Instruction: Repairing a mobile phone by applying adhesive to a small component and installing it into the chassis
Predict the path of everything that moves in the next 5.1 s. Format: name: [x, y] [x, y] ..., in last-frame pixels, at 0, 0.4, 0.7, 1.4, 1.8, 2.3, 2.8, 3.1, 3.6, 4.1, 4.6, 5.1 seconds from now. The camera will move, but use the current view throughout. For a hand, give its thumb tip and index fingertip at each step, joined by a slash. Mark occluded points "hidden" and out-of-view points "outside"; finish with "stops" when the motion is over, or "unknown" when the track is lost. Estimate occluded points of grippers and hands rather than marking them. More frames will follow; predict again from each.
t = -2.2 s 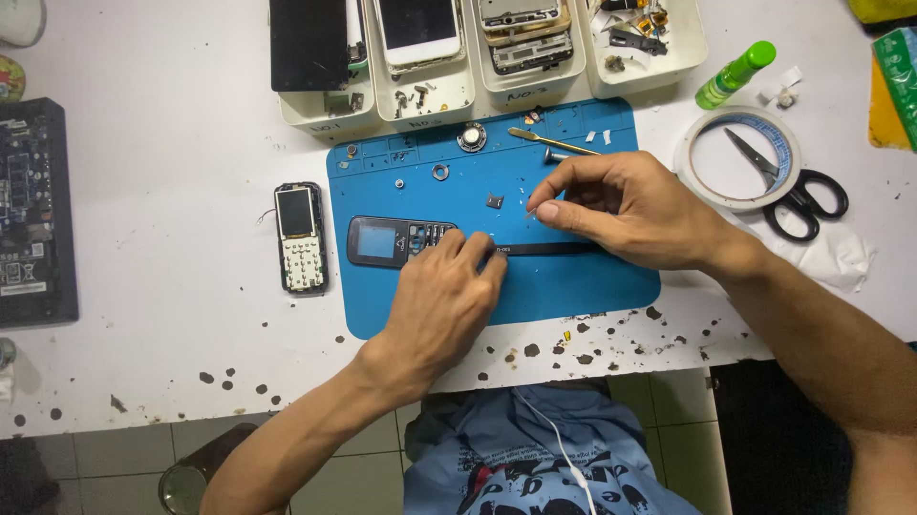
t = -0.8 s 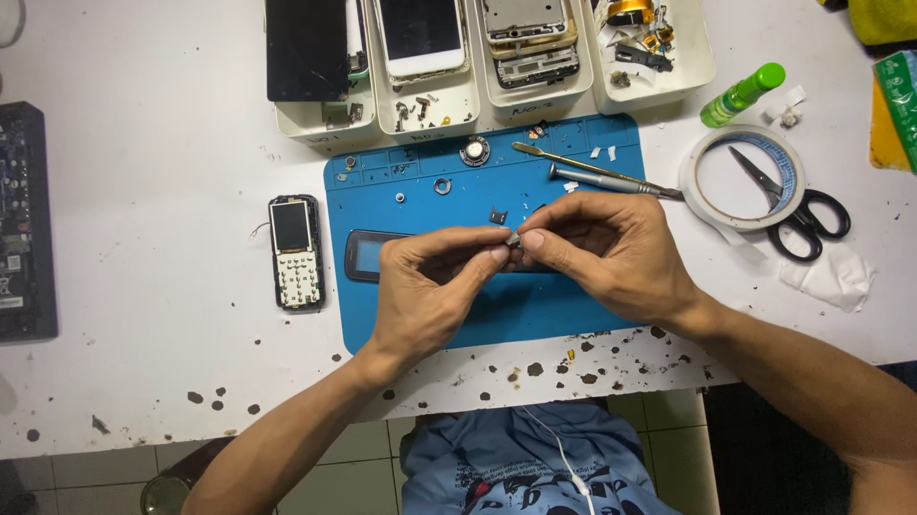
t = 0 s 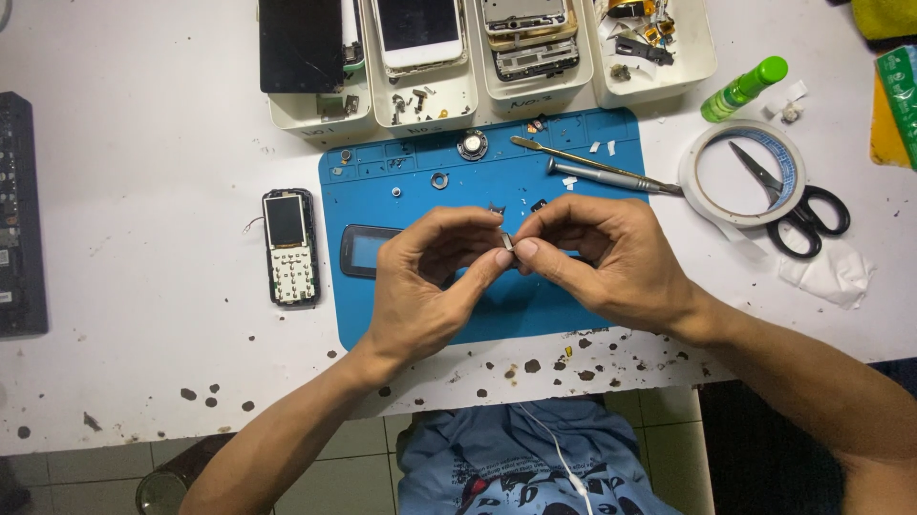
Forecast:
small black phone component: [509, 245] [508, 248] [513, 251] [511, 252] [510, 252] [510, 251] [509, 247] [498, 243] [500, 258] [470, 234] [448, 237] [426, 208]
left hand: [510, 250]/[507, 218] [502, 256]/[516, 231] [503, 257]/[517, 230] [507, 258]/[521, 230] [507, 257]/[519, 229] [500, 257]/[498, 219] [496, 252]/[487, 216] [490, 244]/[477, 218] [501, 262]/[466, 217] [463, 231]/[475, 224] [444, 241]/[453, 233] [421, 214]/[435, 195]
right hand: [523, 248]/[515, 242] [533, 249]/[525, 242] [530, 246]/[519, 241] [528, 245]/[519, 243] [524, 247]/[519, 246] [518, 249]/[525, 234] [521, 236]/[512, 235] [538, 227]/[512, 227] [516, 258]/[499, 260] [538, 179]/[523, 154] unknown

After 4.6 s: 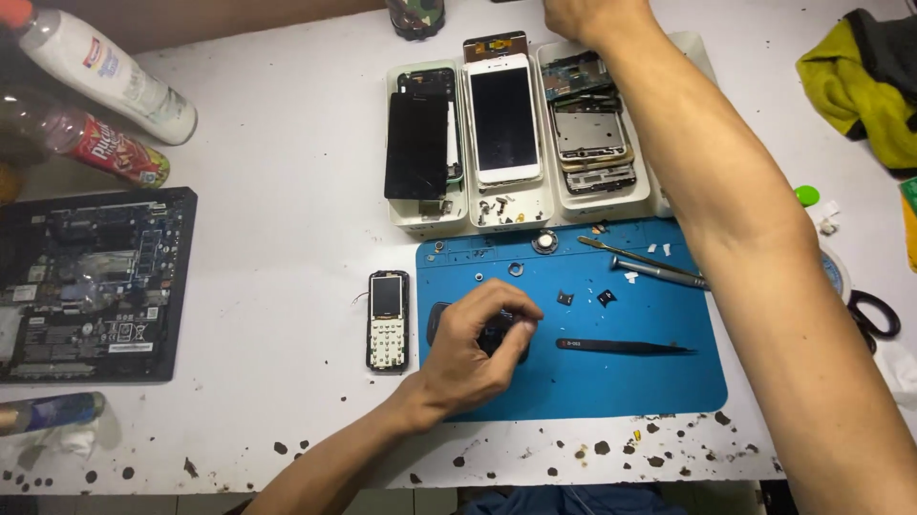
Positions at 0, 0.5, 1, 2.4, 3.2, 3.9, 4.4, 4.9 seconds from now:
small black phone component: [533, 320] [512, 295] [523, 313] [539, 342] stops
left hand: [529, 323]/[538, 317] [508, 300]/[520, 285] [514, 310]/[510, 292] [540, 349]/[529, 296] [537, 356]/[519, 308] stops

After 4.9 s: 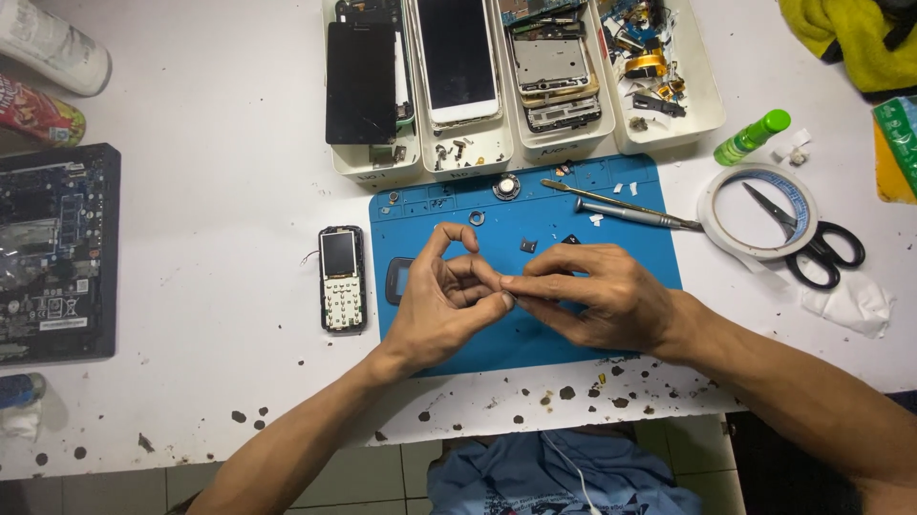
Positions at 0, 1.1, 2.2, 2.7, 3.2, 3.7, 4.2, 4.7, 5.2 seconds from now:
black tweezers: [523, 291] [523, 291] [619, 215] [620, 283] [615, 292] stops
small black phone component: [507, 292] [464, 235] [499, 260] [507, 268] stops
left hand: [504, 298]/[478, 251] [459, 236]/[471, 224] [496, 266]/[503, 254] [504, 277]/[498, 267] stops
right hand: [522, 289]/[502, 290] [569, 243]/[557, 227] [568, 251]/[562, 226] [536, 291]/[540, 276] [535, 288]/[535, 281] [535, 291]/[534, 281] [540, 296]/[536, 285] [542, 294]/[543, 273] [538, 293]/[537, 277]

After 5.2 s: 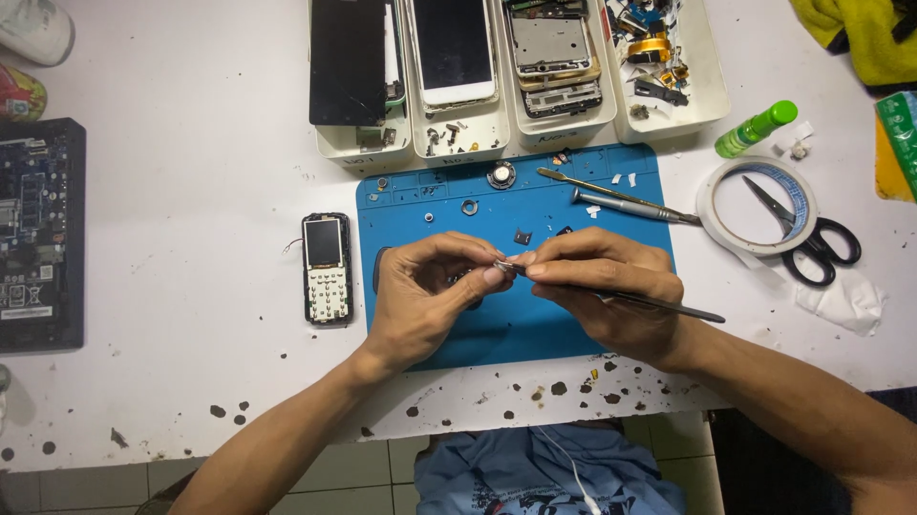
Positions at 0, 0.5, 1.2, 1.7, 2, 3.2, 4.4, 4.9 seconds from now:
black tweezers: [616, 293] [629, 282] [633, 280] [625, 279] [626, 259] [615, 209] [577, 237] [571, 243]
small black phone component: [504, 266] [505, 270] [507, 269] [508, 268] [510, 275] [480, 235] [486, 245] [491, 249]
left hand: [500, 274]/[496, 265] [501, 277]/[496, 264] [501, 277]/[503, 255] [501, 279]/[505, 256] [505, 286]/[509, 263] [472, 231]/[478, 220] [484, 253]/[472, 230] [489, 261]/[476, 227]
right hand: [534, 289]/[534, 273] [530, 279]/[524, 276] [535, 280]/[531, 269] [534, 280]/[531, 265] [536, 271]/[530, 263] [568, 252]/[564, 242] [586, 281]/[582, 244] [583, 285]/[588, 250]

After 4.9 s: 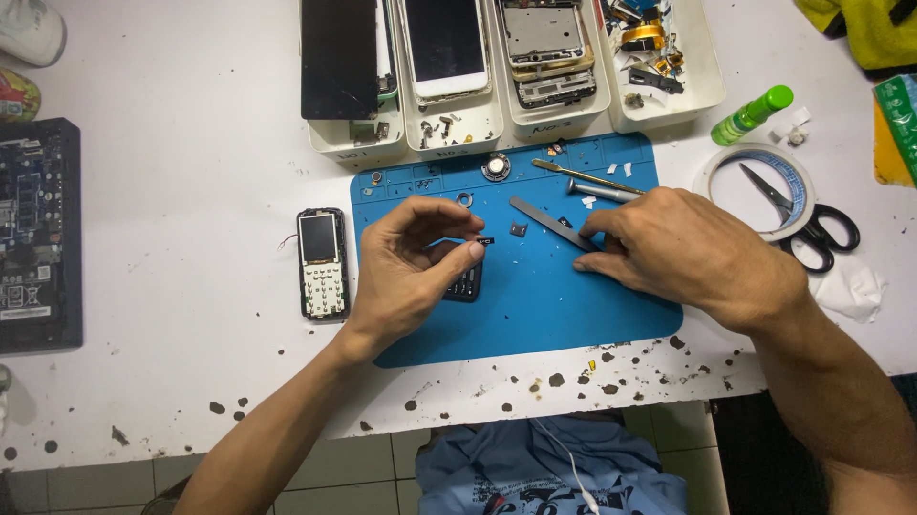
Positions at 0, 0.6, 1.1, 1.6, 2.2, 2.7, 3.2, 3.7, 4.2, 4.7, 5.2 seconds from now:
black phone front casing with keypad: [444, 278] [444, 278] [444, 278] [438, 277] [485, 278] [491, 279] [497, 283] [494, 295] [494, 306] [491, 309] [486, 277]
black tweezers: [563, 232] [530, 217] stops
small black phone component: [484, 240] [496, 255] [513, 277] [516, 252] [519, 248] [520, 256] hidden hidden hidden hidden hidden
left hand: [483, 252]/[469, 218] [493, 264]/[476, 226] [511, 289]/[508, 245] [440, 299]/[461, 247] [505, 271]/[507, 250] [514, 277]/[515, 256] [518, 284]/[522, 268] [512, 279]/[510, 259] [499, 263]/[507, 272] [500, 257]/[510, 271] [494, 264]/[501, 251]
right hand: [578, 275]/[584, 241] [555, 261]/[548, 214] [521, 286]/[513, 276] [523, 257]/[507, 242] [525, 250]/[511, 215] [532, 258]/[523, 207] [536, 262]/[534, 199] [523, 265]/[512, 230] [520, 273]/[514, 230] [517, 265]/[504, 219] [536, 240]/[515, 226]

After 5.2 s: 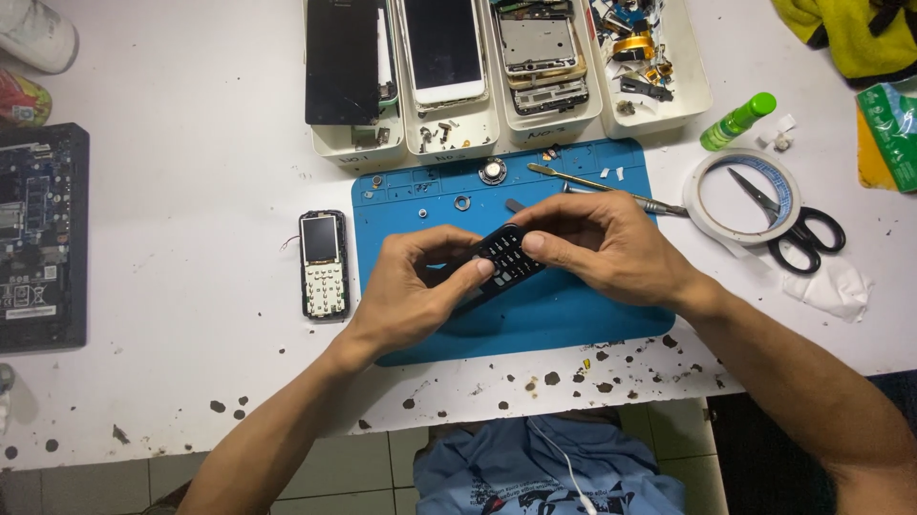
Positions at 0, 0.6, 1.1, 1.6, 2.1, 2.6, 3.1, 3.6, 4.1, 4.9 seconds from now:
black phone front casing with keypad: [480, 272] [475, 256] [466, 268] [461, 276] [461, 274] [462, 275] [462, 268] [465, 260] stops
left hand: [490, 262]/[496, 250] [476, 246]/[482, 225] [474, 255]/[472, 222] [469, 261]/[465, 249] [464, 295]/[467, 260] [461, 296]/[469, 269] [443, 291]/[475, 270] [454, 339]/[470, 315] [478, 345]/[473, 304] [487, 337]/[479, 303]
right hand: [529, 239]/[510, 225] [532, 234]/[522, 216] [524, 274]/[510, 244] [518, 271]/[504, 250] [508, 292]/[501, 256] [516, 290]/[511, 261] [531, 283]/[518, 257] [512, 309]/[511, 311] [505, 314]/[496, 298] [509, 323]/[485, 304]

